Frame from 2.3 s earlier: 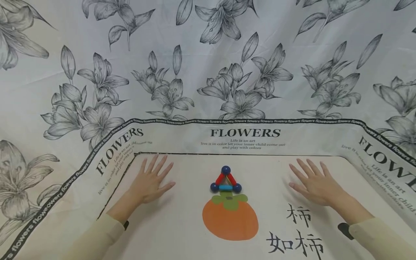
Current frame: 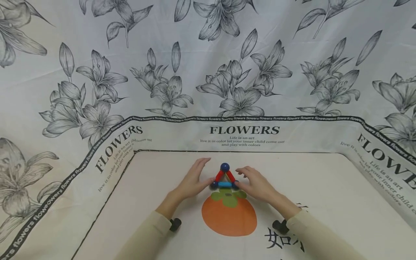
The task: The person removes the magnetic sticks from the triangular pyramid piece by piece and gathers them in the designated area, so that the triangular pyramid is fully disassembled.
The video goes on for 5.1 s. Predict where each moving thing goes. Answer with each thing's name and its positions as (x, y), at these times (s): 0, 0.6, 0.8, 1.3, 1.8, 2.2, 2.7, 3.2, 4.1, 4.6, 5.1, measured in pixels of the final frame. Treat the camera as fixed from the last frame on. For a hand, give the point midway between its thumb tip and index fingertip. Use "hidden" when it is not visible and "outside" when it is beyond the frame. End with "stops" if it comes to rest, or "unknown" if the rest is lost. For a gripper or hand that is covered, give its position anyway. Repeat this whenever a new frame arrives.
dark blue magnetic ball: (225, 168) (224, 167) (224, 167) (225, 167) (221, 165) (212, 165) (204, 173) (202, 180) (203, 184) stops
dark blue magnetic ball: (214, 185) (214, 185) (214, 185) (214, 185) (214, 186) (215, 188) (218, 192) (221, 194) stops
red magnetic stick: (231, 176) (231, 176) (231, 175) (231, 174) (231, 175) (238, 173) (244, 176) (248, 178) (252, 182) stops
red magnetic stick: hidden hidden hidden hidden hidden (217, 169) (212, 173) (211, 177) stops
red magnetic stick: (219, 176) hidden hidden hidden (217, 177) (214, 177) (211, 183) (211, 187) (212, 190) stops
light blue magnetic stick: (225, 184) (225, 184) (225, 184) (225, 184) (225, 184) (225, 186) (228, 188) (231, 189) stops
left hand: (220, 167) (233, 166) (233, 166) (233, 166) (230, 164) (221, 164) (212, 172) (211, 179) (211, 183) stops
right hand: (241, 177) (236, 178) (235, 177) (235, 177) (235, 178) (240, 177) (247, 179) (252, 180) (254, 184) (257, 185) (244, 178)

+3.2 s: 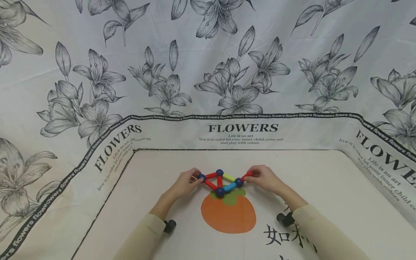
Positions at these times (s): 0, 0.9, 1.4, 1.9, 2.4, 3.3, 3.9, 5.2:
dark blue magnetic ball: (201, 178) (203, 182) (203, 182) (203, 182) (203, 182) (203, 182) (204, 185) (204, 185)
red magnetic stick: (247, 176) (251, 180) (251, 181) stops
left hand: (210, 177) (210, 181) (211, 182) (211, 182) (211, 181) (211, 182) (213, 186) (212, 186)
right hand: (251, 178) (253, 181) (256, 183) (243, 175) (225, 176) (216, 180) (217, 179) (218, 188)

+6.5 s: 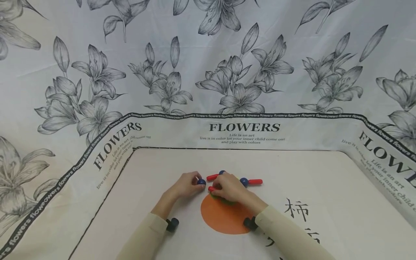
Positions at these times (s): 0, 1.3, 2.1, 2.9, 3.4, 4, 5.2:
dark blue magnetic ball: (202, 183) (208, 161) stops
red magnetic stick: (213, 177) (213, 177) (213, 177) (213, 177) (213, 177) (210, 178) (184, 169)
left hand: (210, 182) (215, 161) (214, 176) (220, 178) (220, 178) (216, 179) (190, 170)
right hand: (217, 191) (222, 190) (233, 174) (228, 173) stops

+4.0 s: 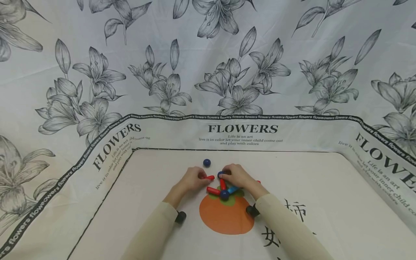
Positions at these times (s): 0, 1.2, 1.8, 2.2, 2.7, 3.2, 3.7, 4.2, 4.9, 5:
red magnetic stick: (209, 178) (183, 170) stops
red magnetic stick: (213, 191) (213, 191) (213, 191) (213, 191) (213, 190) (213, 190) (212, 191) (201, 187) (174, 180) (174, 180)
left hand: (215, 180) (188, 171) (193, 175) (213, 187) (222, 192) (222, 192) (220, 192) (208, 188) (182, 181) (181, 181)
right hand: (226, 174) (227, 174) (239, 177) (238, 183) (234, 188) (228, 194) stops

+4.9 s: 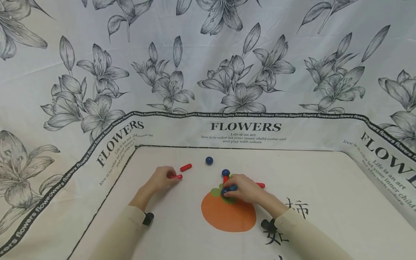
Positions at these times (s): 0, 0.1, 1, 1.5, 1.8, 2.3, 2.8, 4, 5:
left hand: (185, 178) (183, 178) (187, 174) (223, 190) (233, 193) (233, 192) (233, 192) (228, 191) (228, 190)
right hand: (230, 192) (230, 192) (238, 188) (239, 190) (239, 190) (239, 190) (239, 191) (240, 190) (229, 184)

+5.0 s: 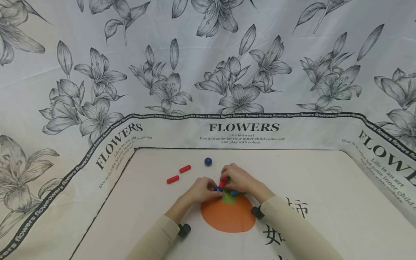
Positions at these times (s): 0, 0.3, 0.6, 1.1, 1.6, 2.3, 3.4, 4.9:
dark blue magnetic ball: (218, 190) (219, 190) (219, 191) (206, 185) (210, 170) stops
red magnetic stick: (223, 183) (222, 183) (221, 183) (222, 184) (222, 183) (222, 183) (223, 180) (196, 175)
left hand: (227, 191) (227, 191) (227, 193) (216, 185) (218, 171) (220, 169) (228, 184) (203, 179)
right hand: (228, 185) (228, 185) (228, 184) (227, 184) (231, 178) (236, 175) stops

